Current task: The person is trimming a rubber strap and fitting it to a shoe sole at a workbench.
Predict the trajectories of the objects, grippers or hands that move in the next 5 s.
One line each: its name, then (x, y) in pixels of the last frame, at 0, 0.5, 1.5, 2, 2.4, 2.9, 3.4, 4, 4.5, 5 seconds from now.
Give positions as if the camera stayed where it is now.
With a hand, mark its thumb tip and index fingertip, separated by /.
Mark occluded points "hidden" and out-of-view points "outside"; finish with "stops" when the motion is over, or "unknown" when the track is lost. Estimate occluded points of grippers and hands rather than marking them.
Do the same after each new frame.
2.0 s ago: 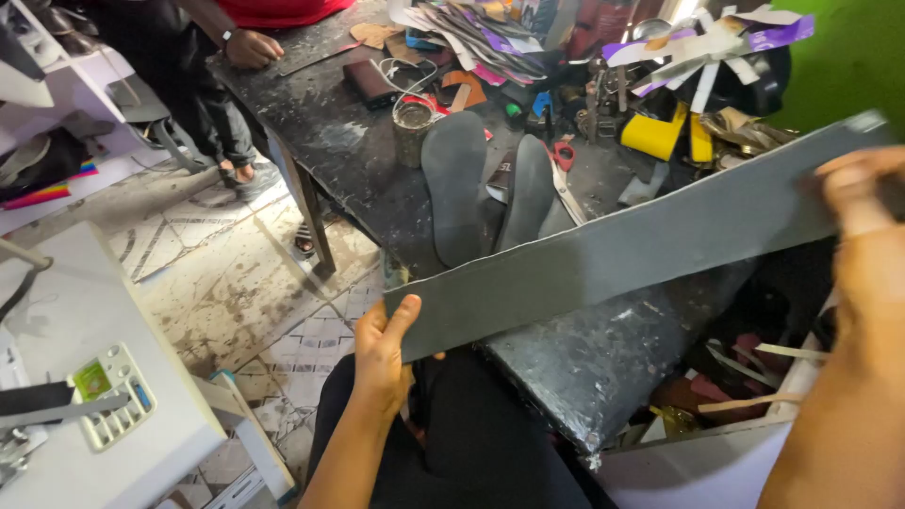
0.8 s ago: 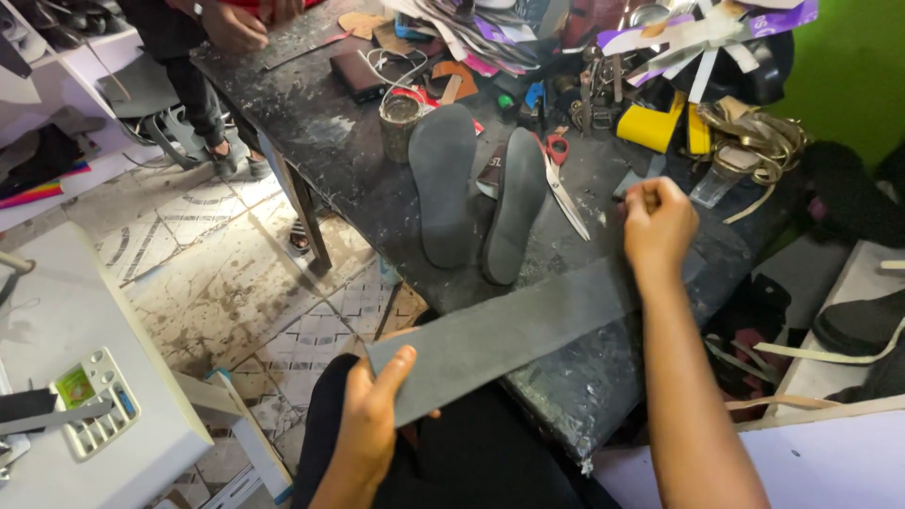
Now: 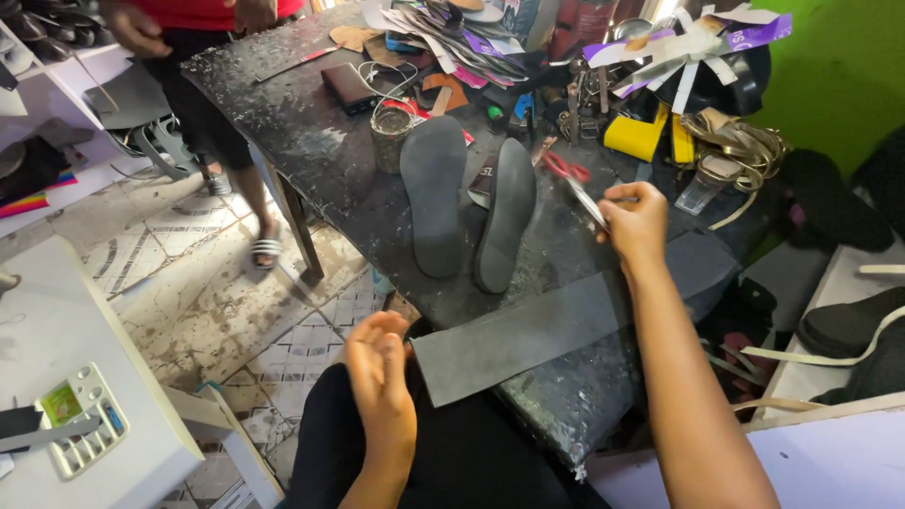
red-handled scissors: (580, 191) (593, 356) (522, 338) (512, 342) (541, 351) (567, 417) (560, 483) (512, 439) (506, 437) (502, 437)
left hand: (392, 338)/(386, 315) (526, 358)/(541, 292) (502, 304)/(524, 282) (509, 308)/(512, 298) (551, 342)/(555, 323) (410, 341)/(385, 319) (444, 348)/(460, 378) (433, 349)/(450, 379) (427, 345)/(447, 375) (427, 344)/(445, 374)
right hand: (596, 205)/(603, 196) (582, 326)/(569, 337) (525, 401)/(530, 381) (579, 403)/(573, 391) (532, 410)/(557, 377) (574, 487)/(560, 450) outside (538, 470)/(527, 502) (526, 471)/(514, 498) (513, 480)/(504, 494)

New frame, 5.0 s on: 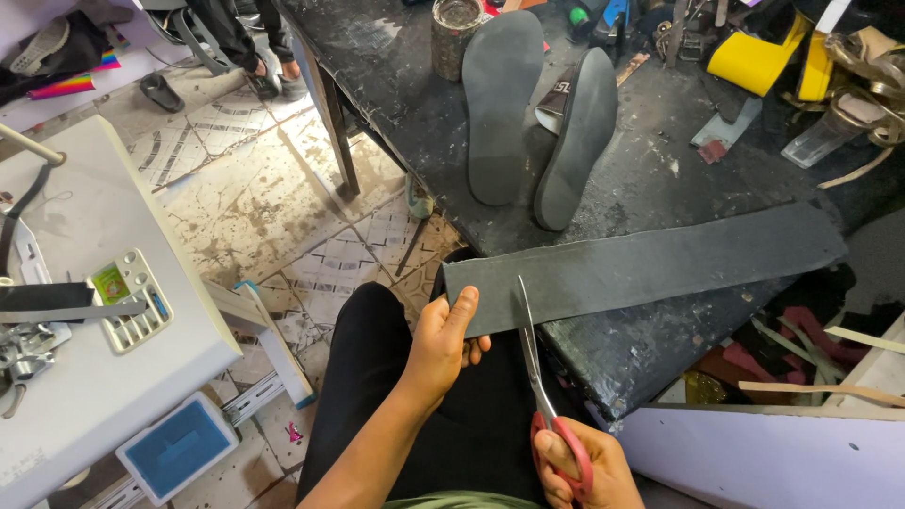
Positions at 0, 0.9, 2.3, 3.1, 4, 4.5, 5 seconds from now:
long black textured rubber strip: (645, 269) (645, 281) (644, 281) (649, 281) (693, 265) (697, 275) (671, 297)
red-handled scissors: (540, 393) (540, 390) (730, 308) (666, 177) stops
left hand: (471, 288)/(486, 321) (499, 323)/(506, 351) (481, 294)/(495, 300) (460, 292)/(483, 278) (462, 252)/(475, 278) (418, 249)/(454, 288) (499, 160)/(444, 120)
right hand: (542, 434)/(530, 444) (530, 428)/(527, 448) (712, 375)/(693, 357) (532, 338)/(544, 263) (571, 305)/(573, 236) (538, 342)/(546, 235) (538, 353)/(541, 258)

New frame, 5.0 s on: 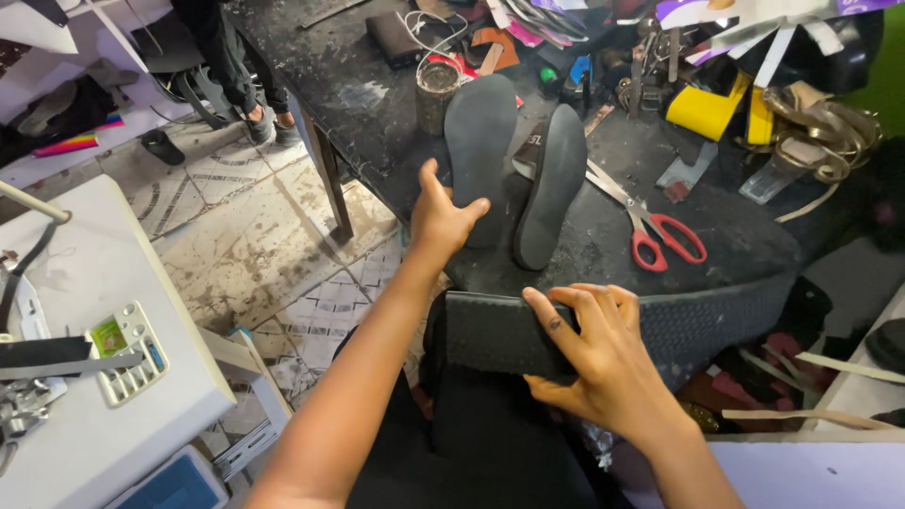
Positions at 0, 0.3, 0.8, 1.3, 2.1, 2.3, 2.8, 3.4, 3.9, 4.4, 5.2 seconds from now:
long black textured rubber strip: (648, 328) (641, 339) (648, 344) (641, 373) (628, 382) (626, 383) (624, 386) (621, 386) stops
dark grey-soled sandal: (479, 158) (477, 164) (441, 199) (492, 244) (512, 246) (513, 249) (508, 248) (497, 259) (498, 264) stops
left hand: (486, 200)/(433, 164) (463, 202)/(468, 177) (395, 233)/(453, 224) (442, 259)/(502, 260) (459, 272)/(510, 270) (461, 276)/(511, 273) (459, 280)/(506, 274) (450, 299)/(499, 280) (428, 294)/(514, 288) (474, 383)/(501, 296) (470, 386)/(492, 307)
right hand: (529, 386)/(526, 295) (535, 369)/(543, 281) (549, 375)/(575, 282) (537, 415)/(550, 319) (540, 428)/(548, 329) (539, 430)/(546, 330) (534, 431)/(542, 331) (537, 434)/(538, 341) (544, 442)/(539, 343) (543, 447)/(537, 344) (542, 450)/(535, 346)

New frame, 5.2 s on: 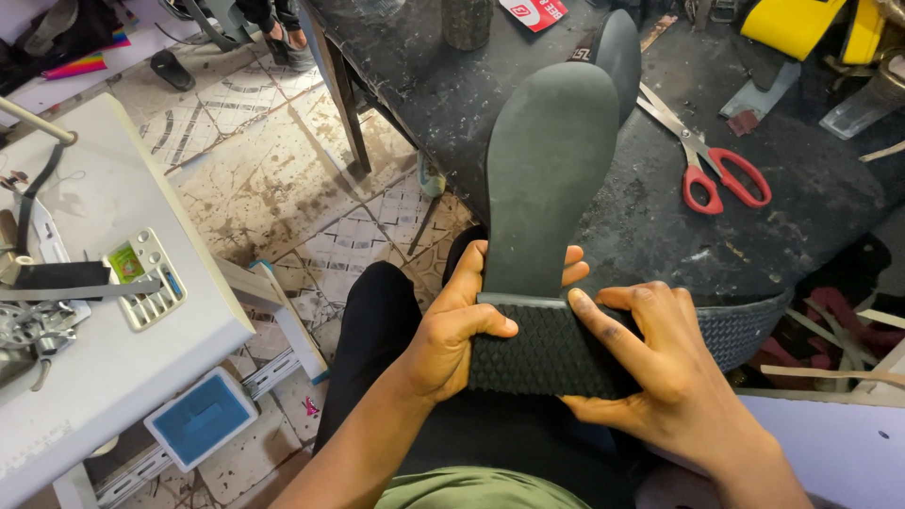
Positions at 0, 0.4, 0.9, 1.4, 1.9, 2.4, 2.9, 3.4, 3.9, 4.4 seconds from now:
long black textured rubber strip: (665, 344) (663, 343) (665, 347) (665, 341) (662, 338) (658, 338) (649, 340) (655, 338) (648, 336) (653, 302)
dark grey-soled sandal: (539, 201) (537, 200) (543, 203) (538, 195) (530, 194) (533, 196) (527, 203) (527, 207) (519, 209) (463, 195)
left hand: (501, 331)/(529, 249) (502, 330)/(530, 247) (504, 341)/(537, 248) (502, 311)/(532, 239) (499, 307)/(531, 226) (492, 321)/(528, 238) (489, 341)/(523, 245) (503, 353)/(525, 247) (482, 274)/(519, 243) (417, 239)/(469, 206)
right hand: (573, 400)/(574, 293) (573, 400)/(575, 295) (579, 409)/(578, 304) (571, 399)/(575, 293) (550, 386)/(590, 290) (544, 388)/(589, 296) (545, 388)/(582, 291) (549, 391)/(572, 285) (545, 387)/(571, 287) (580, 334)/(647, 239)

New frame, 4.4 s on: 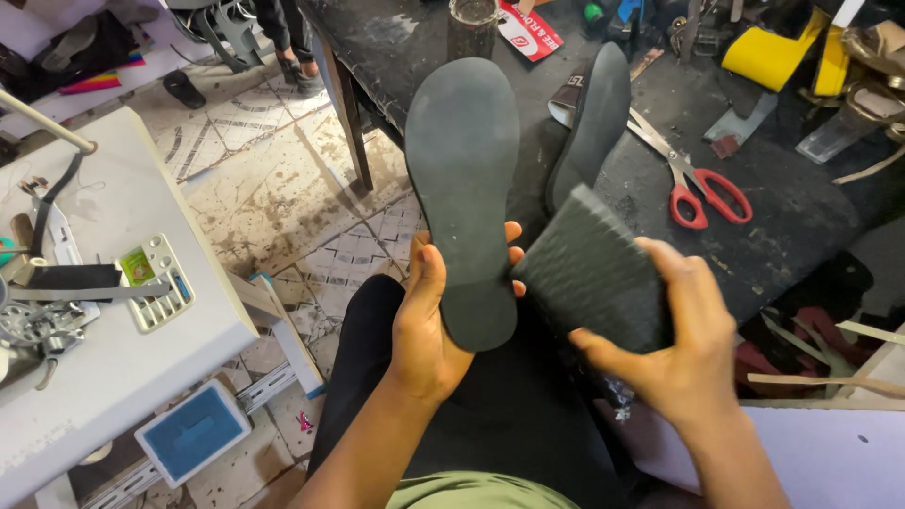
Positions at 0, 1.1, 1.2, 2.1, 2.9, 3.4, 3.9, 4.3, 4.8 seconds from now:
long black textured rubber strip: (643, 304) (757, 268) (734, 267) (507, 343) (493, 347) (489, 351) stops
dark grey-soled sandal: (467, 201) (442, 137) (436, 118) (455, 136) (448, 168) (440, 166) (439, 162) (434, 167) (425, 163)
left hand: (423, 241)/(472, 212) (411, 178)/(446, 126) (414, 160)/(445, 108) (494, 209)/(491, 145) (505, 243)/(509, 196) (524, 258)/(522, 194) (527, 273)/(519, 210) (528, 270)/(522, 207) (527, 273)/(512, 215)
right hand: (576, 336)/(638, 245) outside/(903, 190) (881, 190)/(852, 180) (582, 287)/(597, 250) (561, 296)/(568, 262) (557, 301)/(562, 269) (557, 305)/(560, 275) stops

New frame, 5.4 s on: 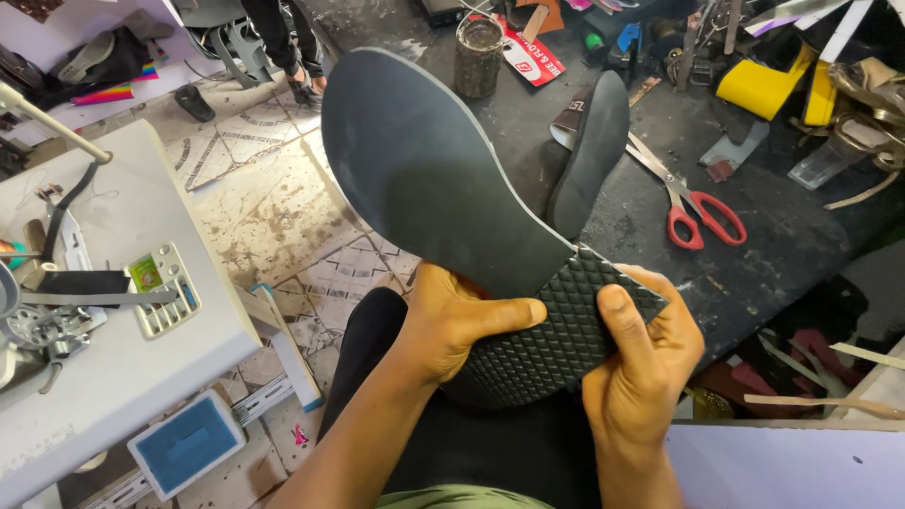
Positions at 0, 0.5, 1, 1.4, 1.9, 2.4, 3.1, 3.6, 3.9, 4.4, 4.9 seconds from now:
long black textured rubber strip: (495, 370) (499, 370) (499, 372) (500, 373) (499, 373) (501, 372) (480, 380) (467, 341) (494, 326) (533, 280) (515, 276)
dark grey-soled sandal: (460, 198) (456, 204) (446, 214) (449, 224) (446, 223) (447, 223) (459, 201) (569, 172) (626, 195) (676, 198) (663, 212)
left hand: (537, 311)/(527, 245) (536, 295)/(532, 241) (523, 285)/(528, 238) (526, 296)/(513, 250) (519, 293)/(507, 244) (523, 295)/(509, 246) (545, 319)/(534, 276) (557, 308)/(575, 250) (573, 249)/(561, 230) (503, 316)/(532, 328) (493, 306)/(493, 311)
right hand: (617, 293)/(611, 276) (607, 288)/(601, 267) (599, 305)/(590, 283) (603, 305)/(594, 286) (602, 305)/(590, 283) (605, 301)/(590, 281) (614, 303)/(589, 288) (595, 305)/(580, 284) (643, 300)/(626, 296) (685, 279)/(671, 287) (673, 281)/(660, 293)

